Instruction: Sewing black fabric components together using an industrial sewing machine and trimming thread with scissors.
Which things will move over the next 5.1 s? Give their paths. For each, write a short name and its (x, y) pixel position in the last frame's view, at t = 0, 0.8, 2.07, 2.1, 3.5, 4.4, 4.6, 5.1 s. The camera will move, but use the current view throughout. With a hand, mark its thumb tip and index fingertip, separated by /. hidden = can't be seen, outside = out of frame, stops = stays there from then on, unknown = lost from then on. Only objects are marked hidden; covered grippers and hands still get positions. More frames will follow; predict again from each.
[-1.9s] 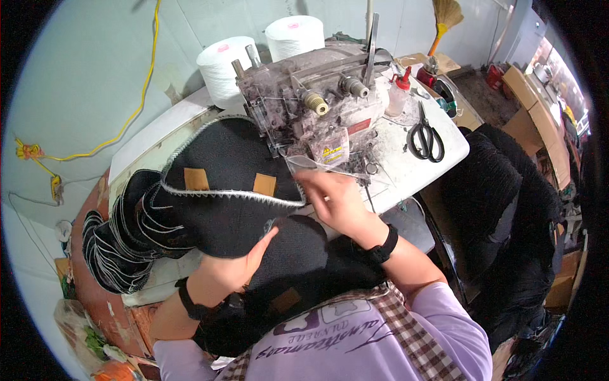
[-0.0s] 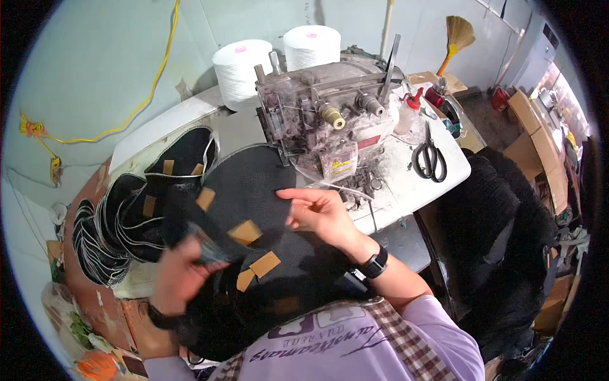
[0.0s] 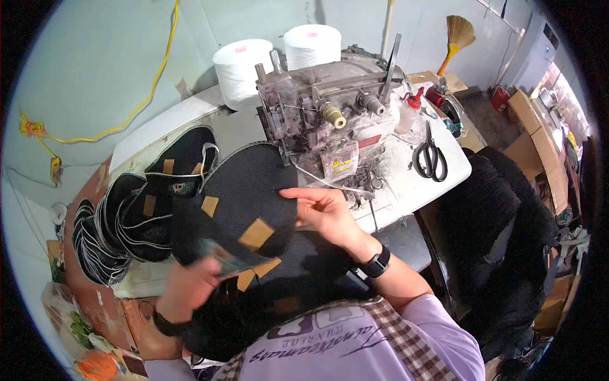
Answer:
black fabric cap piece: (236, 208) (304, 142) (236, 188) (235, 184) (176, 179) stops
black fabric cap piece: (300, 270) (300, 270) (300, 270) (300, 270) (237, 205) (318, 143) (267, 169) (231, 137)
left hand: (207, 251)/(210, 228) (251, 226)/(252, 207) (271, 229)/(268, 217) (272, 222)/(266, 210) (196, 249)/(200, 222) (230, 200)/(247, 194) (213, 165)/(237, 171) (211, 169)/(207, 151)
right hand: (293, 207)/(281, 194) (298, 233)/(293, 215) (303, 230)/(304, 207) (301, 238)/(300, 215) (291, 209)/(279, 195) (303, 226)/(304, 220) (310, 214)/(301, 199) (299, 206)/(285, 186)

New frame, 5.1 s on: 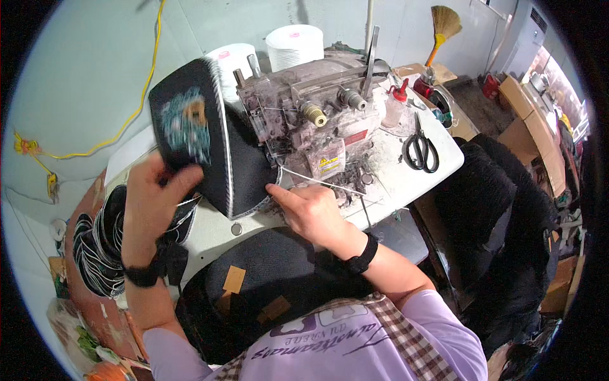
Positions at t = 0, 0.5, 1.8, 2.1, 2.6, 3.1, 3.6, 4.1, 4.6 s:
black fabric cap piece: (214, 143) (212, 169) (157, 202) stops
black fabric cap piece: (271, 271) (271, 271) (260, 291) (285, 270) (256, 225) (211, 166) (237, 186) (279, 126) (236, 188)
stack of black fabric pieces: (259, 289) (259, 289) (253, 302) (274, 282) (275, 288) stops
left hand: (200, 174)/(195, 157) (251, 204)/(249, 192) (204, 331)/(199, 304) (216, 290)/(219, 273) (198, 203)/(221, 184) (142, 157)/(159, 154) (244, 244)/(255, 231) (244, 224)/(243, 199) (191, 160)/(210, 156)
right hand: (290, 206)/(276, 187) (255, 263)/(247, 239) (275, 258)/(273, 249) (293, 221)/(295, 211) (301, 189)/(290, 181) (275, 198)/(264, 189) (304, 211)/(284, 201) (290, 225)/(289, 218) (302, 217)/(287, 198)

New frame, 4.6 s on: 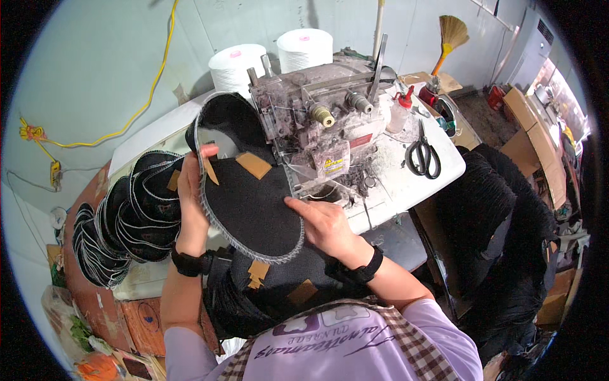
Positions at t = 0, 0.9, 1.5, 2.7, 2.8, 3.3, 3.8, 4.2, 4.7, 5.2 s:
black fabric cap piece: (245, 181) (232, 176) (216, 140) (150, 154) (183, 167) (245, 163) (245, 154) (239, 139) (229, 125) (236, 129)
left hand: (199, 154)/(218, 152) (259, 213)/(260, 198) (230, 165)/(227, 157) (168, 159)/(171, 153) (224, 190)/(218, 171) (271, 202)/(266, 158) (262, 196)/(264, 151) (267, 210)/(260, 155) (264, 208)/(259, 159) (244, 169)/(252, 152)
right hand: (304, 217)/(291, 196) (279, 239)/(274, 225) (287, 245)/(285, 226) (266, 221)/(262, 208) (280, 217)/(279, 193) (295, 234)/(282, 219) (291, 227)/(283, 212) (294, 218)/(284, 201) (286, 203)/(279, 188) (261, 206)/(253, 184)

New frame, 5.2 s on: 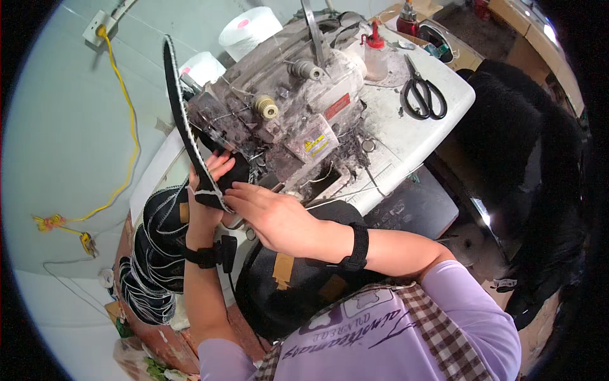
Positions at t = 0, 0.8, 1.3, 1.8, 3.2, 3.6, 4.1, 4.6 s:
black fabric cap piece: (202, 152) (174, 161) (177, 165) (112, 220) (114, 219) (116, 197) (161, 171) (186, 206)
black scissors: (421, 93) (419, 103) (276, 220) (260, 282) (338, 184) (412, 96) (407, 104) (407, 104)
left hand: (228, 184)/(230, 163) (199, 182)/(201, 197) (192, 189)/(198, 196) (92, 245)/(92, 221) (130, 316)/(127, 268) (110, 275)/(101, 245) (139, 218)/(142, 195) (171, 223)/(159, 218)
right hand: (252, 218)/(234, 201) (410, 118)/(412, 92) (265, 205)/(258, 217) (256, 265)/(235, 266) (322, 179)/(325, 134) (414, 98)/(425, 84) (230, 212)/(223, 215) (349, 137)/(348, 145)

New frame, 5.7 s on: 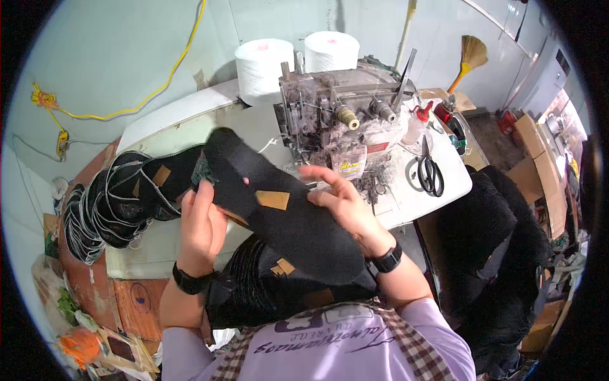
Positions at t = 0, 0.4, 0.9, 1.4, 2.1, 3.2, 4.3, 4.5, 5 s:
black fabric cap piece: (276, 208) (245, 159) (258, 187) (312, 130) (258, 139) (196, 171) stops
black fabric cap piece: hidden (316, 266) (316, 266) (316, 266) (316, 266) (294, 201) (267, 166) (283, 156) (292, 164)
left hand: (204, 180)/(225, 158) (182, 109)/(205, 121) (252, 263)/(261, 244) (259, 221)/(263, 204) (223, 124)/(224, 125) (214, 206)/(203, 207) (256, 225)/(270, 215) (252, 205)/(268, 190) (223, 156)/(247, 158)
right hand: (310, 189)/(302, 173) (295, 195)/(286, 185) (307, 204)/(291, 190) (300, 235)/(293, 220) (305, 206)/(297, 188) (351, 176)/(355, 171) (314, 214)/(301, 202) (312, 216)/(304, 200) (307, 213)/(303, 190)

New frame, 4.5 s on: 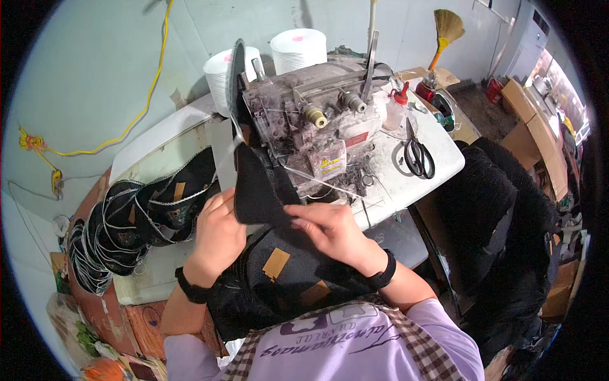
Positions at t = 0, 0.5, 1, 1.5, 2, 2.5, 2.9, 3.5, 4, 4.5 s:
black fabric cap piece: (257, 167) (268, 172) (220, 146) (220, 156) (177, 197) stops
black fabric cap piece: (300, 269) (300, 269) (300, 269) (299, 266) (286, 239) (230, 175) (228, 209) (259, 155) (254, 189) (210, 148)
left hand: (240, 216)/(254, 200) (204, 174)/(228, 172) (211, 174)/(208, 174) (242, 175)/(233, 169) (210, 226)/(199, 234) (173, 132)/(194, 141) (200, 251)/(206, 238) (239, 225)/(242, 212) (206, 171)/(218, 175) (192, 172)/(188, 156)
right hand: (299, 220)/(289, 205) (296, 217)/(287, 195) (290, 206)/(275, 188) (292, 246)/(288, 226) (323, 194)/(327, 187) (284, 199)/(274, 190) (285, 211)/(271, 194) (290, 233)/(281, 217) (303, 218)/(290, 197) (290, 208)/(272, 187)

